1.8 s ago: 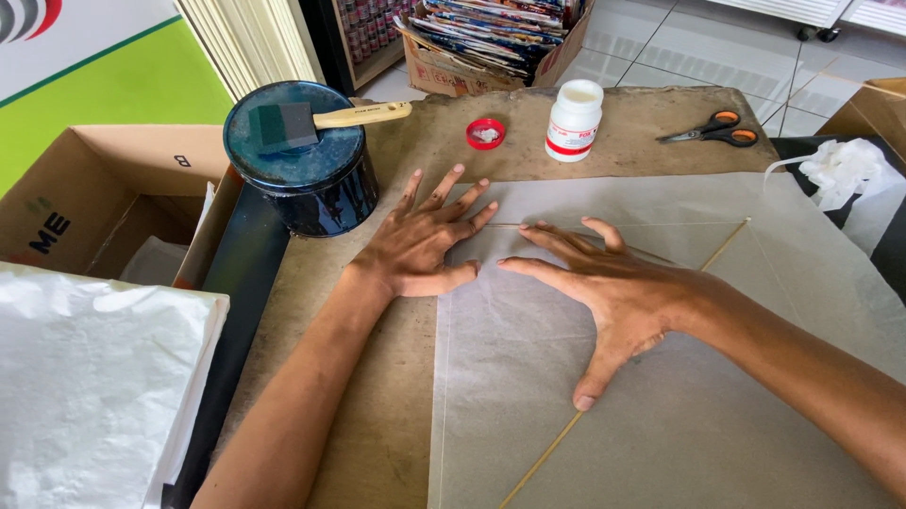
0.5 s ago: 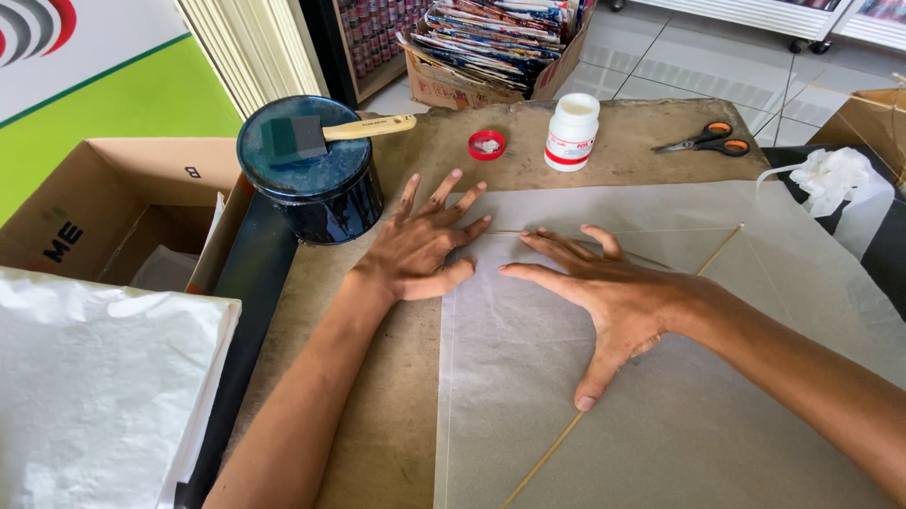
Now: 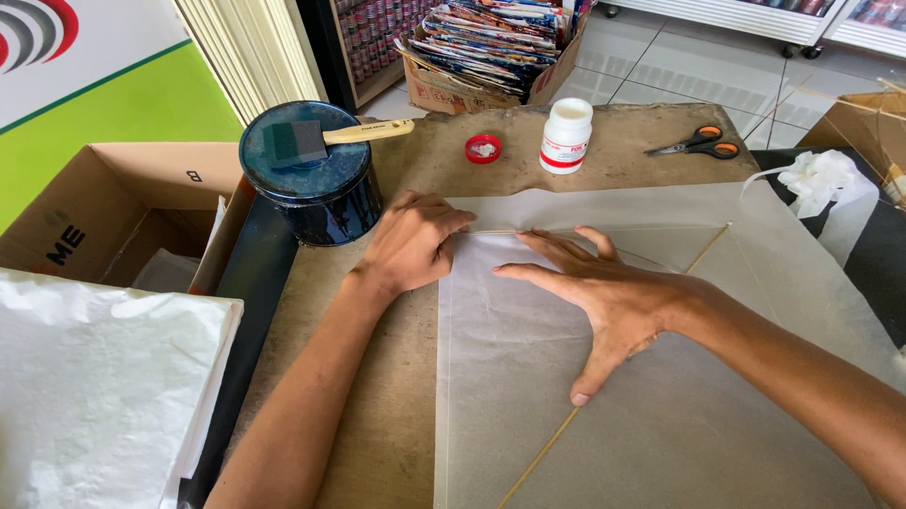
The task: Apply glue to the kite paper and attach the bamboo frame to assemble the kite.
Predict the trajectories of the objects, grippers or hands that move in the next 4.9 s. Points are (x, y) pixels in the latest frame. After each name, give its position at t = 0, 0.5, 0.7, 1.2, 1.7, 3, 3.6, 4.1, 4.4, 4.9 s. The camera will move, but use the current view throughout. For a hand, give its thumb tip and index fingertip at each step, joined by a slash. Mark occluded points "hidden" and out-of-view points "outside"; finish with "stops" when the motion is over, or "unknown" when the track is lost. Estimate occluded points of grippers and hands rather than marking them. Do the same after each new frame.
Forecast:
left hand: (438, 242)/(470, 222) (444, 245)/(473, 224) (446, 251)/(487, 228) (457, 261)/(490, 227) (462, 255)/(484, 238) (460, 247)/(487, 228) (451, 245)/(485, 221) (461, 236)/(486, 227) (467, 233)/(491, 227) (500, 249)/(512, 246)
right hand: (581, 412)/(496, 273) (543, 356)/(499, 251) (542, 346)/(502, 245) (539, 342)/(501, 248) (545, 331)/(511, 234) (539, 268)/(504, 220) (541, 271)/(507, 218) (541, 256)/(534, 237) (553, 258)/(557, 251) (603, 241)/(610, 249)

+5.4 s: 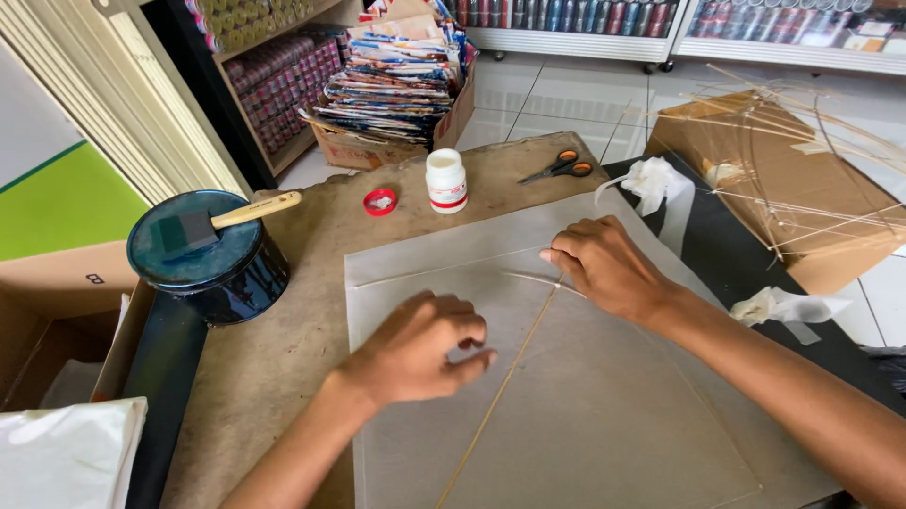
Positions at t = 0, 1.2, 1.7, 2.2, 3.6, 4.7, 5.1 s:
white translucent kite paper sheet: (555, 375) (555, 375) (555, 375) (556, 362) (530, 345) stops
thin bamboo kite frame: (521, 352) (530, 332) (519, 332) (516, 334) (502, 330) stops
left hand: (486, 360)/(476, 359) (552, 264)/(548, 260) (567, 256)/(564, 262) (560, 257)/(559, 261) (543, 206)/(552, 199) (550, 208)/(563, 203) (582, 220)/(602, 220)
right hand: (546, 255)/(566, 268) (578, 219)/(586, 220) (588, 212)/(599, 218) (607, 195)/(607, 211) (604, 210)/(612, 225) (607, 209)/(609, 226) (615, 221)/(622, 236)

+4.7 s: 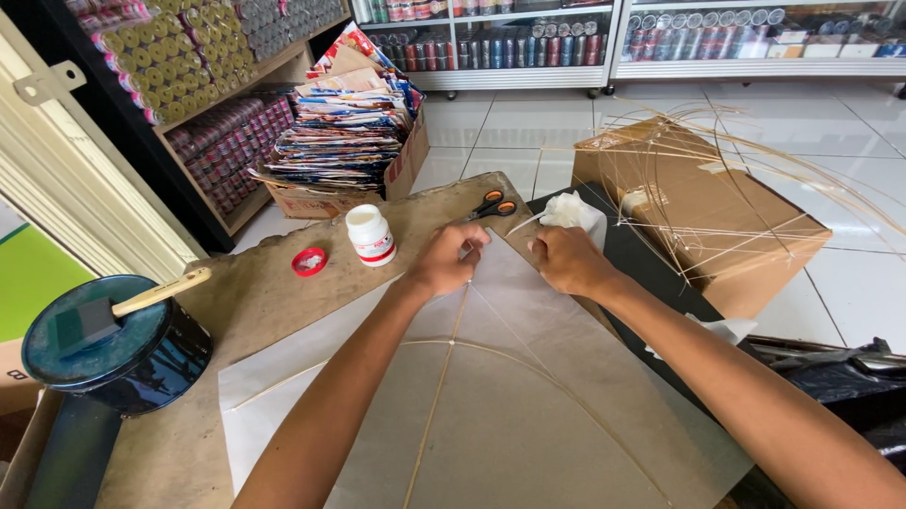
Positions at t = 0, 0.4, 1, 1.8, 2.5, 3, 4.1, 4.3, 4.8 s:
white translucent kite paper sheet: (470, 396) (472, 397) (471, 397) (463, 393) (470, 383) (463, 383) (455, 381) (456, 387) (457, 393)
thin bamboo kite frame: (442, 382) (441, 382) (440, 384) (438, 380) (437, 371) (440, 367) (420, 354) (425, 357) (431, 364)
left hand: (475, 252)/(488, 245) (502, 262)/(523, 260) (496, 250)/(528, 243) (498, 253)/(503, 254) (468, 236)/(479, 229) (457, 231)/(461, 222) (403, 241)/(400, 232) (398, 255)/(405, 242) (434, 231)/(451, 235)
right hand: (533, 245)/(538, 262) (542, 257)/(551, 271) (533, 258)/(542, 269) (529, 249)/(536, 256) (514, 270)/(503, 268) (492, 244)/(485, 255) (436, 251)/(429, 232) (444, 252)/(435, 235) (449, 264)/(445, 240)

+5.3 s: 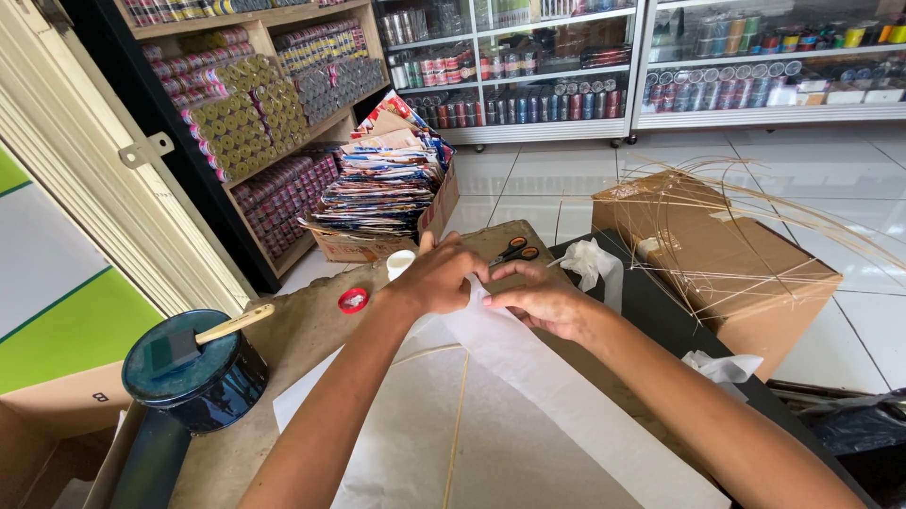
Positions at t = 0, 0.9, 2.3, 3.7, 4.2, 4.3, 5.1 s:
white translucent kite paper sheet: (484, 417) (480, 425) (480, 410) (237, 473) outside outside (245, 449)
thin bamboo kite frame: (462, 393) (460, 401) (457, 390) (286, 431) (332, 421) (350, 415) (330, 395)
left hand: (464, 281)/(481, 292) (471, 283)/(488, 294) (475, 275)/(477, 282) (394, 213)/(402, 211) (341, 172)/(368, 163) (331, 169)/(365, 152) (331, 216)/(341, 189)
right hand: (491, 304)/(494, 279) (497, 293)/(490, 292) (509, 309)/(504, 306) (349, 227)/(353, 242) (289, 253)/(275, 241) (294, 262)/(278, 247) (434, 235)/(424, 199)

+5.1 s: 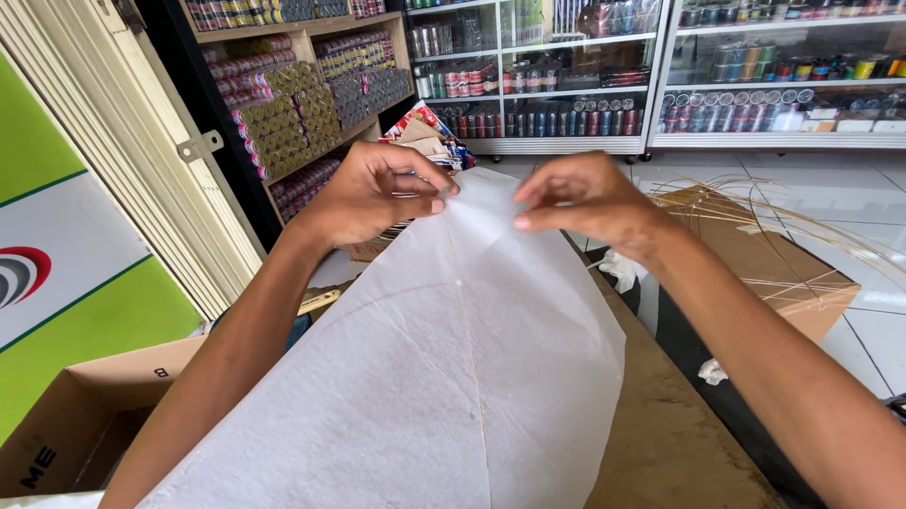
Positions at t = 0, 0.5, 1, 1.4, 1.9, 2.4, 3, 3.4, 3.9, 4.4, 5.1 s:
white translucent kite paper sheet: (432, 375) (448, 352) (502, 385) (507, 390) (502, 399) (497, 406) (484, 408) stops
thin bamboo kite frame: (470, 346) (470, 337) (504, 368) (509, 379) (495, 398) (488, 399) stops
left hand: (440, 208)/(451, 186) (438, 203)/(435, 182) (382, 212)/(436, 231) (424, 277)/(419, 269) (396, 319)/(400, 307) (392, 324)/(393, 310) (428, 347)/(440, 336) (432, 360)/(438, 330) (428, 365)/(431, 330) (427, 368)/(427, 329) (434, 378)/(427, 333)
right hand: (524, 229)/(514, 198) (541, 279)/(536, 263) (555, 261)/(541, 250) (554, 292)/(543, 282) (530, 317)/(525, 306) (514, 317)/(508, 295) (529, 316)/(522, 301) (469, 359)/(454, 351) (449, 371)/(436, 357) stops

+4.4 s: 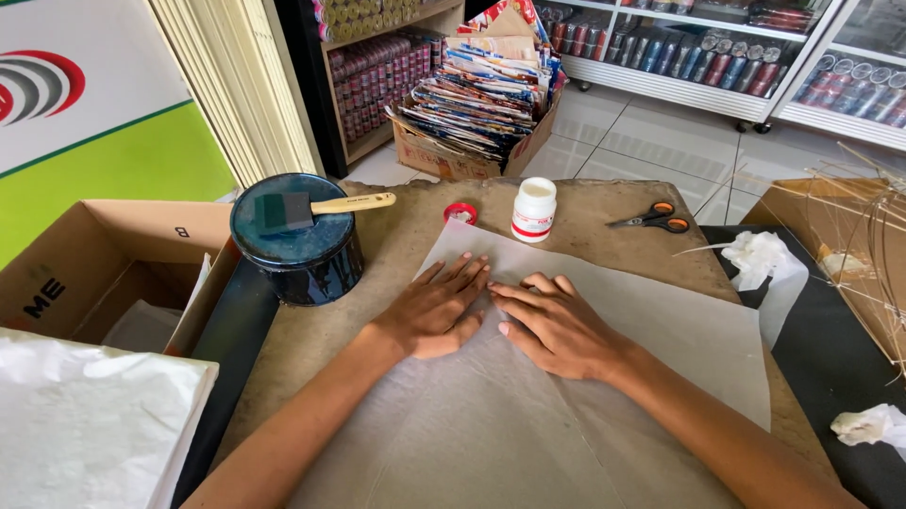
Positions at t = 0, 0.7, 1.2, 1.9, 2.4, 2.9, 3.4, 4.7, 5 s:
left hand: (481, 317)/(489, 270) (488, 332)/(488, 275) (477, 334)/(487, 291) (483, 361)/(493, 289) (499, 365)/(500, 295) (497, 372)/(500, 299) (499, 378)/(507, 306) (499, 388)/(526, 327) (506, 403)/(526, 326)
right hand: (505, 327)/(490, 307) (506, 326)/(495, 307) (505, 329)/(499, 315) (518, 349)/(497, 307) (520, 354)/(502, 316) (524, 372)/(507, 331) (525, 375)/(521, 347) (540, 421)/(522, 350) (539, 427)/(523, 351)

